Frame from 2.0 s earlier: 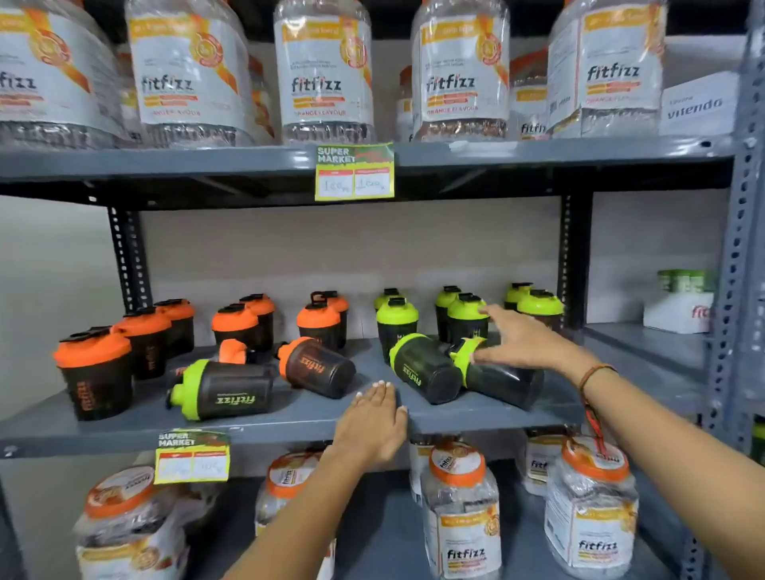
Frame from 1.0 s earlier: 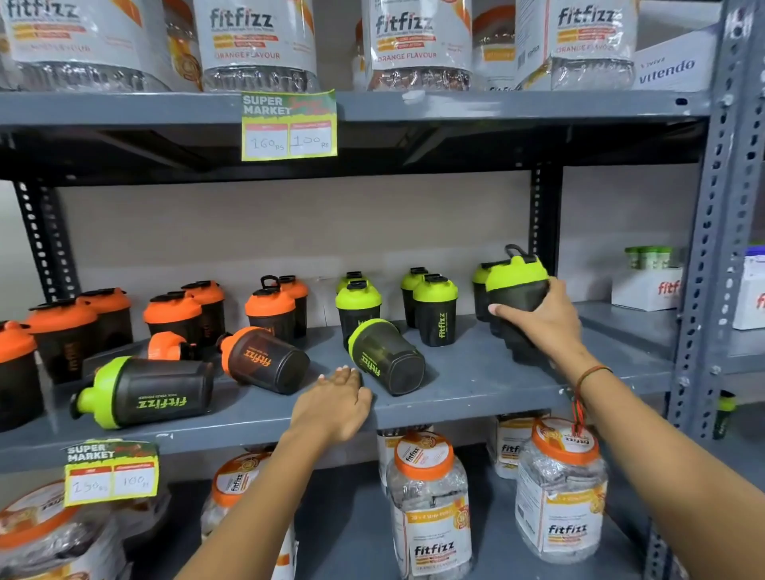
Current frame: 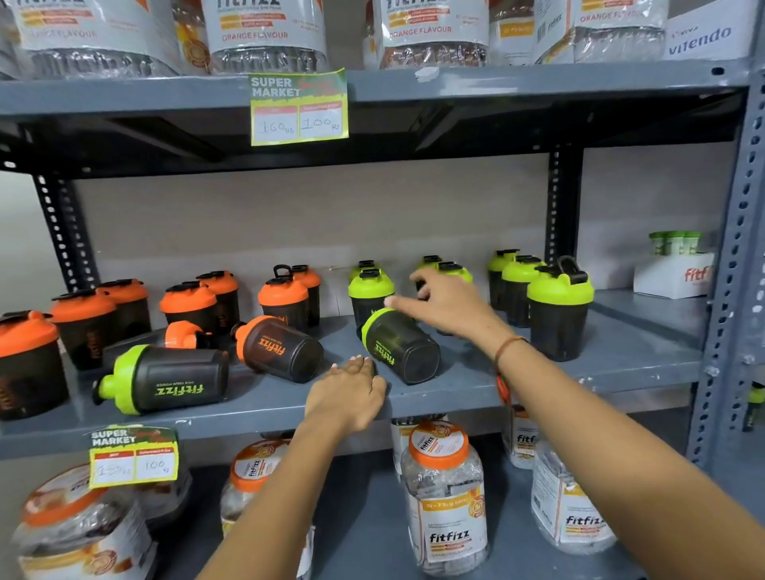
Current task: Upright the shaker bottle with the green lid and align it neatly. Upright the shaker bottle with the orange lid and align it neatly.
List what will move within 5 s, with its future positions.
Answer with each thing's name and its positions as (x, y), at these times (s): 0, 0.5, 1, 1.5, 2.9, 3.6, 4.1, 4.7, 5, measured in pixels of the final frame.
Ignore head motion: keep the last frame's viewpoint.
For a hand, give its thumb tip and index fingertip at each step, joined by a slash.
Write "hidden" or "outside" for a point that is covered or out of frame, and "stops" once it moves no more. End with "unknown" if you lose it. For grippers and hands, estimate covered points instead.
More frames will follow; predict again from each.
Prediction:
black shaker bottle with green lid: (400, 346) (403, 330) (467, 323) (467, 323) (441, 325) stops
black shaker bottle with orange lid: (279, 348) (279, 348) (279, 348) (279, 348) (278, 351) (282, 335) (231, 334) stops
black shaker bottle with green lid: (165, 379) (165, 379) (165, 379) (165, 379) (165, 379) (165, 379) (165, 379) (135, 346) (249, 252)
left hand: (378, 374)/(368, 354) (377, 374)/(370, 357) (378, 374)/(370, 356) (379, 375)/(370, 358) (109, 404)/(118, 387) (108, 404)/(118, 385) (104, 404)/(115, 386) (105, 405)/(117, 396) (107, 403)/(120, 383)
right hand: (384, 301)/(411, 280) (377, 326)/(413, 288) (436, 330)/(505, 275) (436, 324)/(513, 275) (235, 361)/(285, 336) (249, 333)/(303, 307) (88, 347)/(135, 282) (115, 389)/(139, 310) (217, 252)/(288, 214)

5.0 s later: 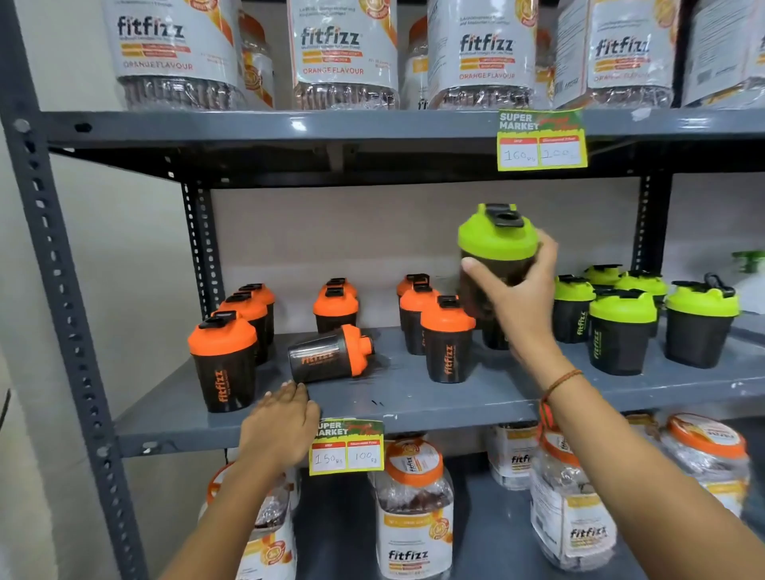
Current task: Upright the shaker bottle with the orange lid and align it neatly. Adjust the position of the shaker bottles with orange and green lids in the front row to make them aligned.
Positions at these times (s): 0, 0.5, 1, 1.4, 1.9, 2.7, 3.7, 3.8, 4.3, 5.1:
black shaker bottle with green lid: (497, 263) (533, 338) stops
black shaker bottle with orange lid: (330, 355) (330, 355) (330, 355) (329, 358) (334, 335) (334, 353) (336, 351) (335, 351) (339, 350) (342, 346)
left hand: (309, 398)/(301, 380) (310, 399)/(301, 383) (310, 397)/(301, 386) (307, 399)/(296, 385) (306, 401)/(297, 393) (306, 399)/(297, 383) (359, 374)/(321, 360) (356, 377)/(324, 362) (359, 377)/(333, 361) (310, 367)/(285, 354)
right hand: (468, 263)/(519, 231) (509, 331)/(550, 311) (479, 275)/(520, 242) (342, 369)/(318, 322) (351, 347)/(324, 310) (341, 350)/(299, 352) (430, 364)/(460, 329) (428, 366)/(454, 334) (422, 374)/(444, 337) (437, 343)/(479, 308)

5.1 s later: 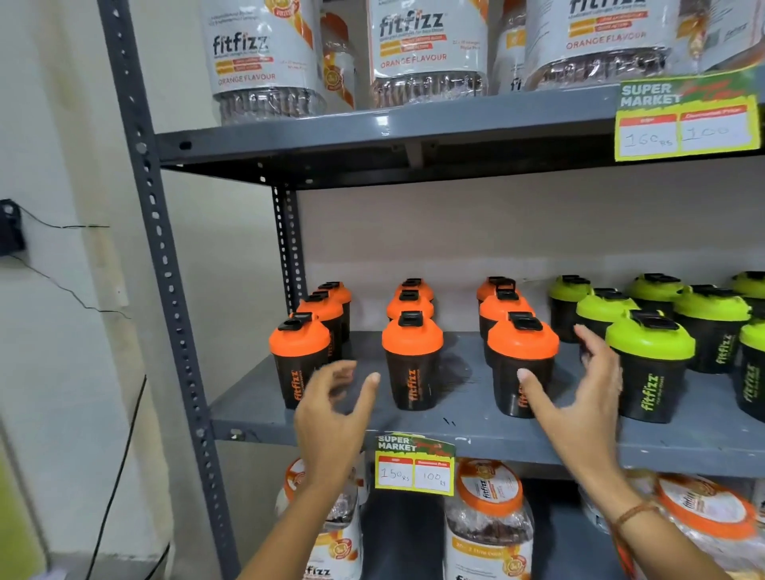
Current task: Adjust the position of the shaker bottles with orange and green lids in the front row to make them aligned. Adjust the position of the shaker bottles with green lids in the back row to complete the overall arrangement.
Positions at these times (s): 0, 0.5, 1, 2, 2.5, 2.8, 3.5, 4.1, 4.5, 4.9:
black shaker bottle with green lid: (754, 368) (754, 368) (754, 368) (754, 368) (754, 368) (754, 368) (754, 368) (754, 368) outside outside
left hand: (378, 379)/(355, 363) (320, 397)/(292, 356) (313, 401)/(303, 374) (288, 368)/(234, 344) (543, 407)/(470, 337) (559, 405)/(511, 367) (571, 408)/(509, 367) outside outside/(724, 356) outside/(763, 372)
right hand: (522, 366)/(578, 327) (387, 395)/(432, 334) (384, 404)/(417, 371) (399, 395)/(442, 345) (636, 368)/(703, 340) (630, 396)/(671, 340) (649, 407)/(657, 358) outside outside outside

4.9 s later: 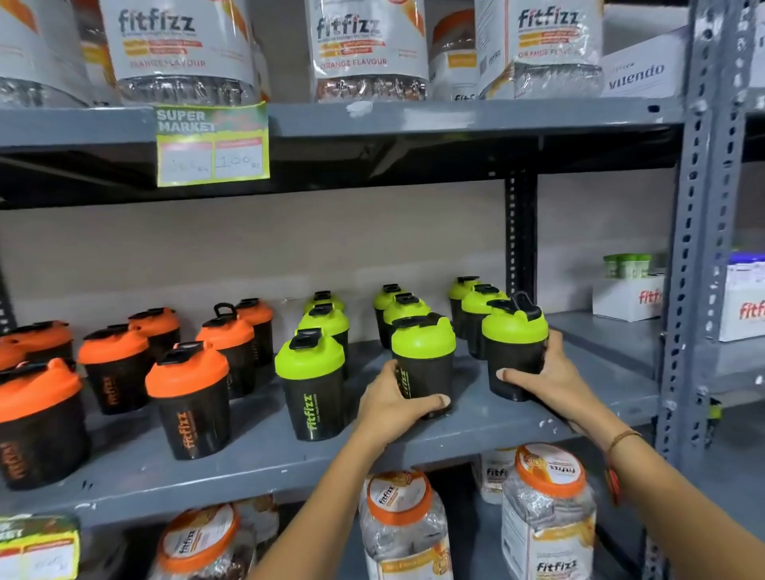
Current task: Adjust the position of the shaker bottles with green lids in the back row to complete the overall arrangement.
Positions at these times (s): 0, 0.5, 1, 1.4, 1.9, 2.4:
left hand: (452, 399)/(414, 369) (455, 405)/(423, 372) (464, 401)/(428, 375) (465, 398)/(424, 378) stops
right hand: (498, 376)/(527, 337) (506, 366)/(536, 327) (522, 371)/(534, 326) (519, 377)/(520, 331) (518, 381)/(516, 351) (520, 385)/(515, 344)

